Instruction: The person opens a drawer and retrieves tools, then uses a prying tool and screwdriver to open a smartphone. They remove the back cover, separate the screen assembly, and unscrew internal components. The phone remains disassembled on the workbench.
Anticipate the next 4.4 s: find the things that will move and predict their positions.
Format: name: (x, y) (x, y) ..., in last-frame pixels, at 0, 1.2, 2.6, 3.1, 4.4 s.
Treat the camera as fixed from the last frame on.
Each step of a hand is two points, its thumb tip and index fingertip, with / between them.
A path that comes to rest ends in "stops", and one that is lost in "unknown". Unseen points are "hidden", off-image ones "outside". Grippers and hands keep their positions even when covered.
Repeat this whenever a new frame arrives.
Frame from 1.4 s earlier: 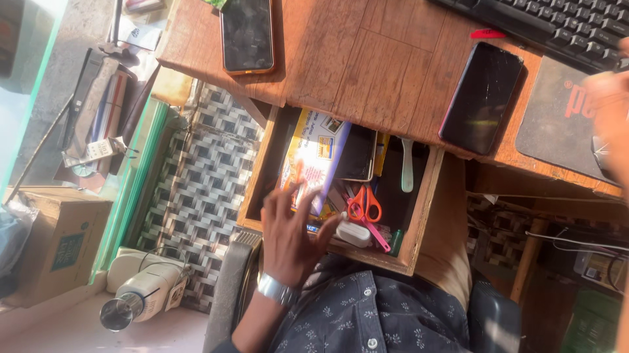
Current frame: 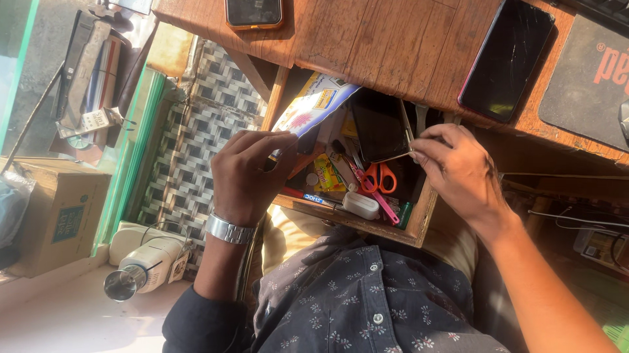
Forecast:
orange-handled scissors: (374, 174) (405, 206) (594, 100) stops
small paintbrush with pale green handle: (422, 118) (422, 118) (422, 118) (422, 131) (569, 87)
blue smartphone: (378, 126) (380, 133) (379, 134) (365, 133) (353, 152)
beige phone case: (403, 132) (405, 136) (405, 138) (393, 140) (382, 160)
colourful printed packet: (313, 110) (315, 123) stops
left hand: (290, 145)/(292, 137) (334, 167)/(338, 157) (378, 158)/(354, 125) (361, 157)/(332, 123) (338, 174)/(331, 147)
right hand: (414, 159)/(413, 148) (429, 216)/(427, 202) (413, 159)/(423, 147) (405, 162)/(416, 158) (503, 140)/(509, 133)

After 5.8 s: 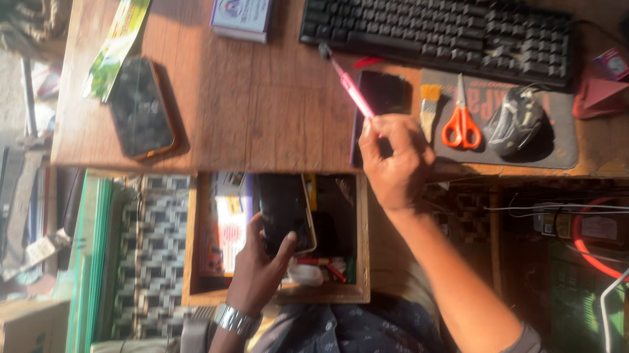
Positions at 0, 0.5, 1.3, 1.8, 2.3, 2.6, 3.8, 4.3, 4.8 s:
pink toothbrush: (356, 95) (406, 117) (413, 122) stops
blue smartphone: (284, 214) (278, 220) (271, 217) (282, 230) (285, 232) (279, 234) (263, 238) (265, 240) (271, 238)
beige phone case: (309, 218) (302, 224) (296, 220) (305, 228) (309, 224) (303, 225) (290, 231) (291, 234) (297, 230)
left hand: (292, 237)/(262, 213) (293, 238)/(257, 218) (257, 235)/(260, 218) (279, 257)/(265, 229) (304, 243)/(240, 201) (300, 251)/(228, 200) (288, 253)/(234, 209) (290, 251)/(235, 206) (298, 244)/(238, 201)
right hand: (370, 121)/(378, 125) (405, 156)/(412, 164) (372, 203)/(370, 200) (296, 259)/(290, 237) (310, 263)/(299, 243) (303, 264)/(291, 243) (302, 254)/(305, 244) outside (474, 126)/(481, 101)

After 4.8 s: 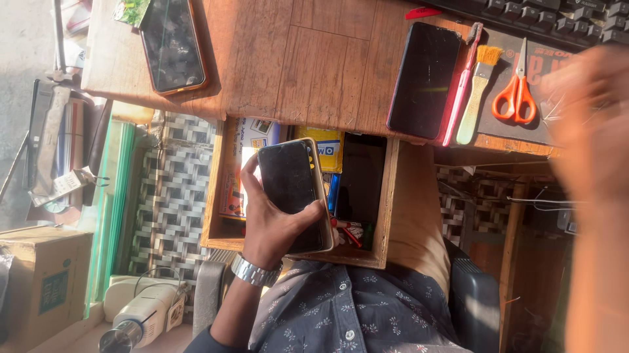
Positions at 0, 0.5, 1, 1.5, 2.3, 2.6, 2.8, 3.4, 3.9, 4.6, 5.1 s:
blue smartphone: (293, 193) (294, 191) (294, 196) (267, 197) (234, 205) (271, 193) (278, 194) (315, 162) (305, 147) stops
beige phone case: (319, 188) (321, 189) (321, 191) (309, 185) (301, 186) (301, 187) (304, 183) (340, 163) (327, 152) stops
red and white screwdriver: hidden hidden hidden hidden hidden hidden hidden hidden (329, 220) (318, 210) outside
left hand: (320, 202)/(262, 152) (315, 208)/(264, 153) (282, 182)/(270, 180) (244, 182)/(249, 172) (232, 175)/(255, 169) (251, 175)/(249, 167) (262, 179)/(249, 169) (289, 165)/(290, 144) (271, 217)/(272, 194) (224, 207)/(232, 190) (263, 204)/(268, 191)
right hand: (535, 94)/(552, 64) (327, 220)/(319, 192) (325, 219)/(322, 200) (327, 213)/(327, 195) (324, 212)/(322, 194) (316, 217)/(314, 200) (310, 216)/(306, 197) (331, 172)/(336, 156) (341, 196)/(339, 185) (302, 221)/(308, 215) outside

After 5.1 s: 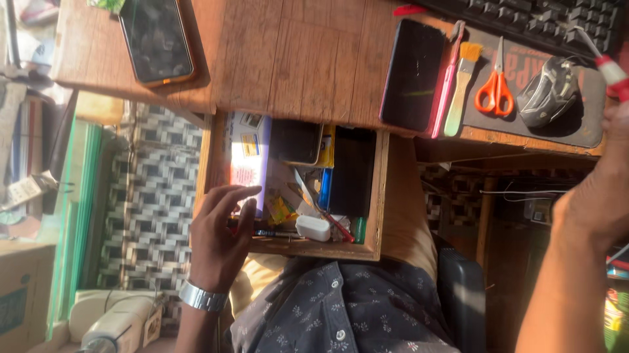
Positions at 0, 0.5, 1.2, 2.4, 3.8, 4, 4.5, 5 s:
colourful printed packet: (246, 157) (246, 157) (246, 157) (236, 159) (235, 144) (232, 145) (239, 162) (239, 162)
red and white screwdriver: (609, 69) (480, 82) (471, 87) stops
metal tweezers: (304, 189) (304, 189) (301, 185) (484, 60) (481, 70) stops
flat metal prying tool: hidden hidden hidden hidden hidden hidden (351, 187) (512, 84)
left hand: (252, 200)/(257, 187) (264, 206)/(268, 191) (290, 224)/(288, 209) (299, 200)/(312, 197) (293, 207)/(304, 193) (297, 196)/(300, 190) (336, 185)/(337, 179) (320, 270)/(325, 232)
right hand: (598, 105)/(598, 103) (477, 112)/(480, 101) (299, 202)/(313, 192) (493, 82)/(497, 83) (372, 176)/(373, 165) (367, 182)/(368, 172) (360, 205)/(359, 190) (521, 122)/(523, 110)

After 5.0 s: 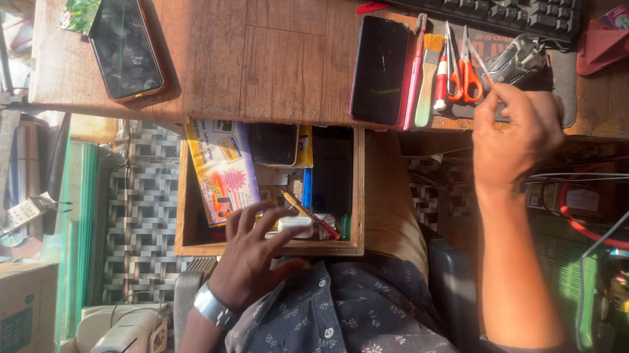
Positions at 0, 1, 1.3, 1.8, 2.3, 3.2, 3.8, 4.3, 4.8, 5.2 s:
wooden drawer: (271, 189) (276, 167) (276, 141) (251, 118) stops
flat metal prying tool: (482, 67) (470, 56) stops
cracked smartphone with red edge: (378, 70) (378, 70) (378, 70) (378, 70) (374, 78) (368, 62) (370, 66) (366, 71) (369, 64) (372, 66)
left hand: (308, 267)/(309, 228) (277, 225)/(282, 222) (274, 182)/(256, 172) (274, 162)/(233, 140) (309, 154)/(288, 125) (334, 99)/(322, 74) (339, 47)/(344, 27) (340, 34)/(344, 21) (337, 26)/(332, 1) (334, 26)/(335, 10)
right hand: (496, 104)/(496, 91) (392, 108)/(395, 94) (407, 98)/(411, 84) (363, 111)/(395, 72) (347, 108)/(402, 63) (359, 83)/(390, 37) (387, 70)/(385, 45) (392, 76)/(376, 57) (362, 101)/(380, 48) (357, 102)/(373, 43)

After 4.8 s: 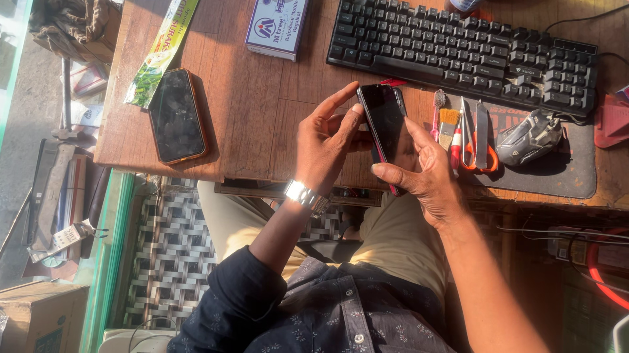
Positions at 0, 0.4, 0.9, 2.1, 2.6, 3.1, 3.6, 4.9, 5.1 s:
left hand: (359, 109)/(356, 84) (357, 106)/(358, 89) (354, 110)/(356, 87) (362, 117)/(360, 88) (370, 129)/(377, 125) (363, 146)/(352, 124) (363, 164)/(354, 133) (350, 187)/(368, 151) (355, 186)/(370, 155)
right hand: (380, 174)/(398, 119) (376, 176)/(391, 118) (376, 177)/(395, 120) (377, 171)/(395, 115) (353, 193)/(406, 127) (378, 170)/(424, 127) (374, 169)/(413, 120) (396, 137)/(412, 105) (405, 123)/(414, 102)

